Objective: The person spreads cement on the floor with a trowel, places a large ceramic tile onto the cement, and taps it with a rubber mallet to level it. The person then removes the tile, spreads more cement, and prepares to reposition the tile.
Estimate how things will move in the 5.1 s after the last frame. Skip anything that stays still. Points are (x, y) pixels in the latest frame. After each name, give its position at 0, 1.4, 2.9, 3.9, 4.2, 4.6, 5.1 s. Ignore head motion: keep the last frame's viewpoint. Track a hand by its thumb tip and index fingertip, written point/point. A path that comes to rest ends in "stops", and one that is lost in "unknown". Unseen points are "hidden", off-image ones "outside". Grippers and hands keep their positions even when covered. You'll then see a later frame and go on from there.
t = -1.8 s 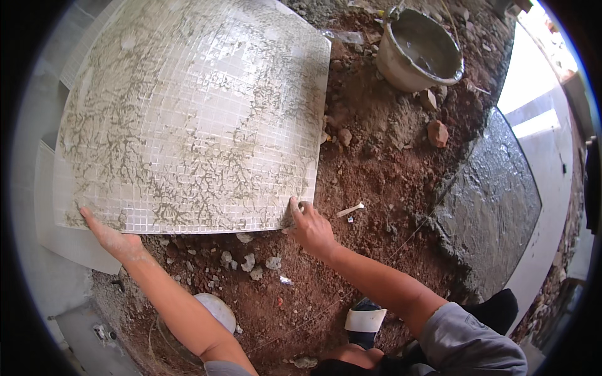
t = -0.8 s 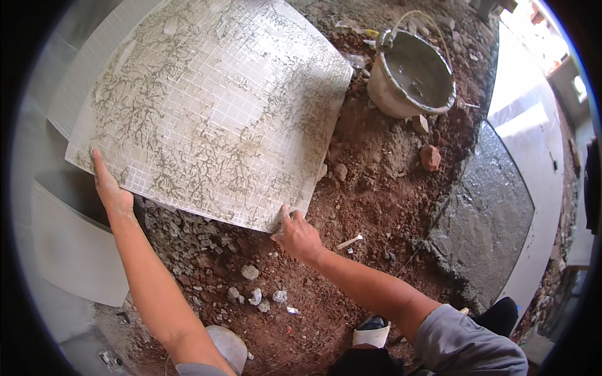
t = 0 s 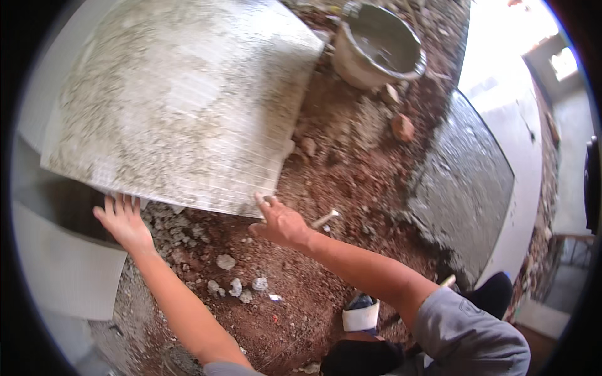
pointed metal trowel: (446, 283) (433, 315) (450, 226) (489, 174) (376, 140) (389, 158) (472, 128)
white bucket of thick mortar: (214, 358) (214, 358) (168, 368) (383, 154) (366, 156) stops
left hand: (95, 209)/(110, 194) (295, 298)/(289, 293) (103, 368)/outside (279, 103)/(298, 131) (264, 251)/(279, 250) (285, 273)/(291, 272) (277, 269)/(282, 268)
right hand: (257, 230)/(260, 195) (435, 308)/(435, 302) (483, 237)/(481, 223) (524, 208)/(523, 195) (405, 156)/(417, 154) (404, 165)/(411, 163) (505, 144)/(492, 147)

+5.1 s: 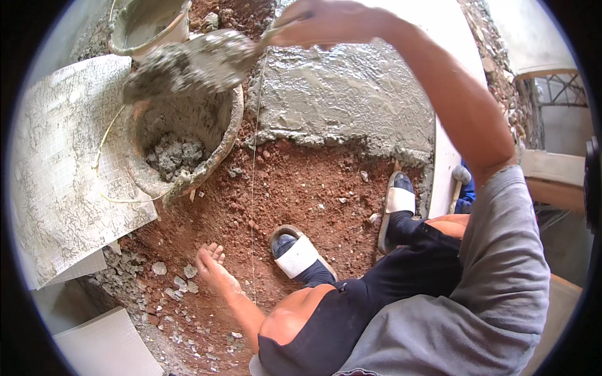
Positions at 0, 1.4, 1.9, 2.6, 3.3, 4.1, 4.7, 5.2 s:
pointed metal trowel: (216, 58) (303, 88) (192, 70) (184, 115) (439, 126) (425, 92) (425, 112) (416, 164)
left hand: (199, 251)/(205, 245) (219, 250)/(218, 250) (219, 242)/(219, 240) (207, 261)/(209, 257) (179, 211)/(174, 201) (352, 148)/(335, 135) (349, 148)/(336, 137) (395, 176)/(382, 149)
right hand: (285, 32)/(286, 37) (338, 89)/(344, 98) (235, 43)/(247, 39) (212, 98)/(215, 90) (460, 157)/(463, 146) (441, 106)/(439, 108) (445, 133)/(440, 144) (441, 181)/(436, 183)

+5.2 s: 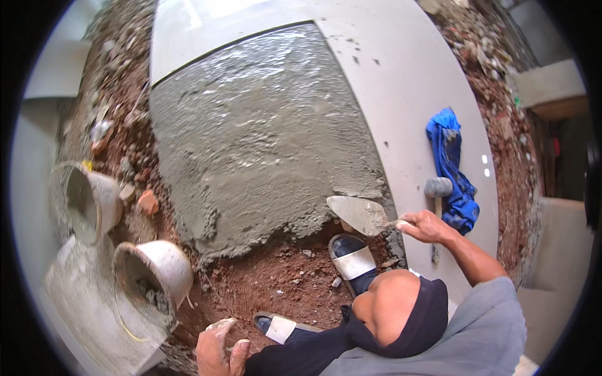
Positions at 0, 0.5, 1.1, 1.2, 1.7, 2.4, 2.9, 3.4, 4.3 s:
pointed metal trowel: (363, 215) (125, 262) (150, 290) (151, 301) (201, 250) (283, 209) (362, 188) (383, 207) (331, 195)
left hand: (246, 339)/(233, 318) outside outside outside outside outside/(229, 375) outside/(231, 368) stops
right hand: (398, 226)/(399, 223) (133, 247)/(131, 226) (151, 275)/(150, 266) (153, 285)/(153, 277) (223, 247)/(237, 226) (322, 236)/(321, 216) (381, 222)/(382, 218) (399, 237)/(397, 238) (348, 222)/(349, 229)

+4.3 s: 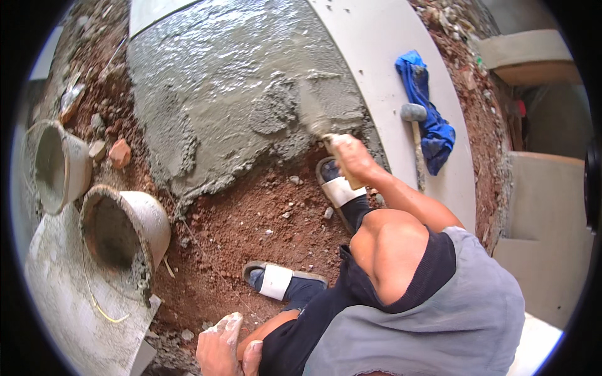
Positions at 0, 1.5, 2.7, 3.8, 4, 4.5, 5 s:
pointed metal trowel: (314, 115) (188, 158) (87, 180) (182, 119) (247, 66) (237, 46) (209, 41)
left hand: (255, 342)/(238, 317) (283, 344)/(258, 321) (294, 362)/(257, 342) (282, 360)/(253, 339) (276, 338)/(248, 310) (284, 313)/(256, 287) (276, 301)/(251, 276)
right hand: (334, 139)/(335, 150) (212, 149)/(227, 145) (102, 148)/(101, 133) (238, 100)/(246, 94) (293, 72)/(295, 58) (273, 39)/(282, 42) (238, 34)/(252, 40)

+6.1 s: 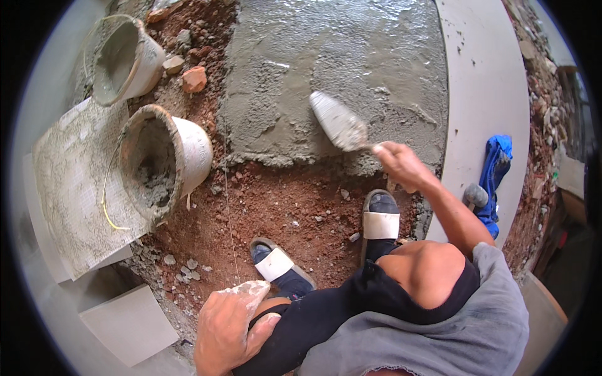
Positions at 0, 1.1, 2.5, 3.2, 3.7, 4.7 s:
pointed metal trowel: (342, 124) (158, 144) (243, 135) (273, 139) (406, 151) (433, 144)
left hand: (276, 319)/(263, 290) (240, 374)/(231, 364) outside/(245, 372) (266, 368)/(279, 362) (261, 357)/(285, 352) (245, 322)/(261, 311)
right hand: (376, 148)/(376, 153) (171, 129)/(193, 112) (243, 176)/(262, 166) (273, 182)/(291, 171) (387, 186)/(399, 186) (432, 183)/(437, 184)

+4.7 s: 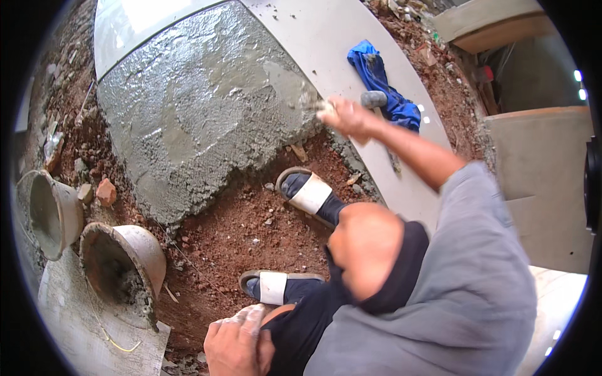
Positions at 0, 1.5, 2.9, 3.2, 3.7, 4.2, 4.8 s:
pointed metal trowel: (296, 90) (272, 134) (212, 65) (226, 107) (214, 46) (167, 126) (170, 65)
left hand: (263, 332)/(259, 307) (220, 291)/(213, 273) (233, 292)/(222, 270) (235, 288)/(225, 266) (230, 276)/(221, 255) (241, 284)/(230, 268) (235, 267)/(224, 242)
right hand: (320, 115)/(327, 114) (301, 157)/(301, 155) (243, 61)/(250, 62) (261, 82)/(259, 81) (233, 60)/(242, 62) (202, 106)/(200, 107) (202, 61)/(202, 60)

